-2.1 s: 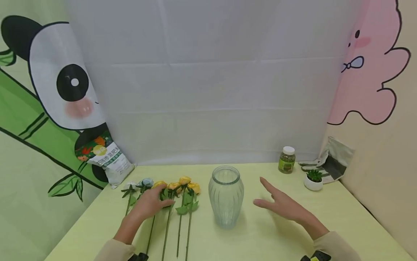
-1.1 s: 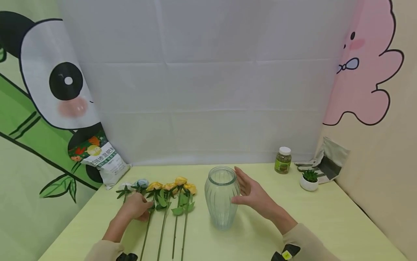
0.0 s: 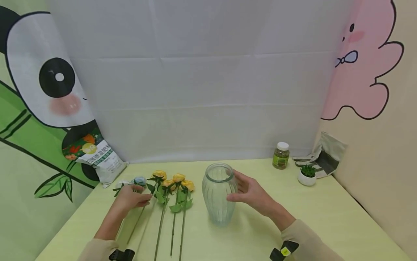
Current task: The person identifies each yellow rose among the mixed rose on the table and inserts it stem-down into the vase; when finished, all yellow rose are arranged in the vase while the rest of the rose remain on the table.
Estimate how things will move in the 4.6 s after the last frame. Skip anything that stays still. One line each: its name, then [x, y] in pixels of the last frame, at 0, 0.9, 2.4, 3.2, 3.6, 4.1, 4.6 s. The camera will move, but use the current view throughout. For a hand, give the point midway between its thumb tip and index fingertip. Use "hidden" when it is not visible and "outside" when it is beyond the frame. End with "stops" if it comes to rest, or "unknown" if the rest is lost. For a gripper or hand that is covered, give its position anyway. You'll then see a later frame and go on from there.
yellow rose: [148, 203] [150, 188] [172, 164] [165, 151] [170, 147] [180, 152] [195, 158]
left hand: [142, 191] [145, 179] [159, 158] [149, 143] [151, 140] [162, 142] [177, 150]

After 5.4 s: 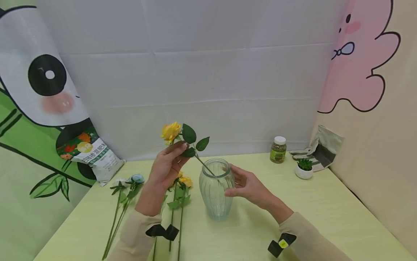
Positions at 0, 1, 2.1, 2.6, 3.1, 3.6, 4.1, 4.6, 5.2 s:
yellow rose: [198, 158] [208, 166] [211, 170] stops
left hand: [179, 146] [195, 150] [201, 154] [187, 156] [171, 165] [153, 171] [148, 184] [153, 195] [157, 196]

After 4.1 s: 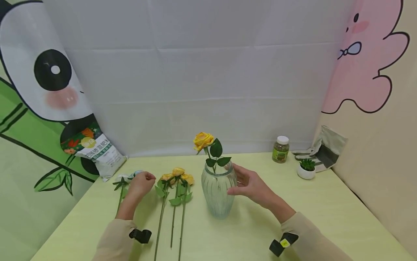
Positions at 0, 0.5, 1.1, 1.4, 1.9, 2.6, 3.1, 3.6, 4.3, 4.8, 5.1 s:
yellow rose: [162, 209] [162, 209] [165, 208] [165, 208] [161, 205] [160, 194] [164, 180] [160, 170] [154, 151] [159, 150] [167, 151]
left hand: [150, 181] [154, 192] [159, 192] [162, 189] [155, 184] [150, 168] [144, 160] [135, 150] [119, 143] [124, 141] [132, 141]

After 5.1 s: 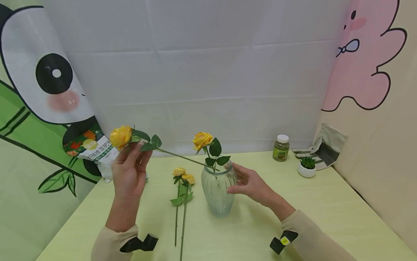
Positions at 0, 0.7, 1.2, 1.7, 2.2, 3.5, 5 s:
yellow rose: [166, 152] [181, 152] [191, 154] [198, 157] [205, 160] [213, 166] [212, 166]
left hand: [133, 141] [151, 142] [164, 143] [174, 144] [183, 143] [200, 153] [174, 185]

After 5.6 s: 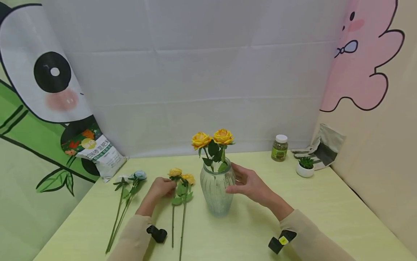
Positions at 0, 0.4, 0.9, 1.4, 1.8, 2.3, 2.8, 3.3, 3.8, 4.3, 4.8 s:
yellow rose: [173, 208] [171, 205] [162, 197] [168, 177] [162, 159] [153, 149] [154, 148] [156, 147] [173, 151] [185, 153] [194, 155]
left hand: [169, 186] [166, 180] [156, 166] [148, 152] [131, 141] [119, 137] [118, 137] [120, 136] [142, 140] [156, 143] [167, 142]

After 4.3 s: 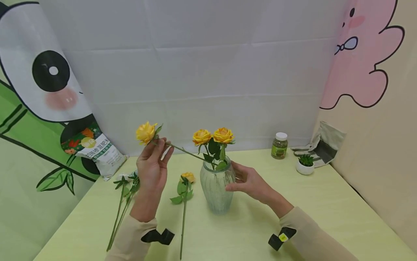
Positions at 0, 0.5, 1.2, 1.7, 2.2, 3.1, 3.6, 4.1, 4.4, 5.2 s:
yellow rose: [184, 151] [193, 153] [205, 156] [208, 160] stops
left hand: [155, 141] [166, 140] [185, 138] [197, 143] [201, 149] [193, 150] [184, 175] [176, 184] [176, 190] [182, 186]

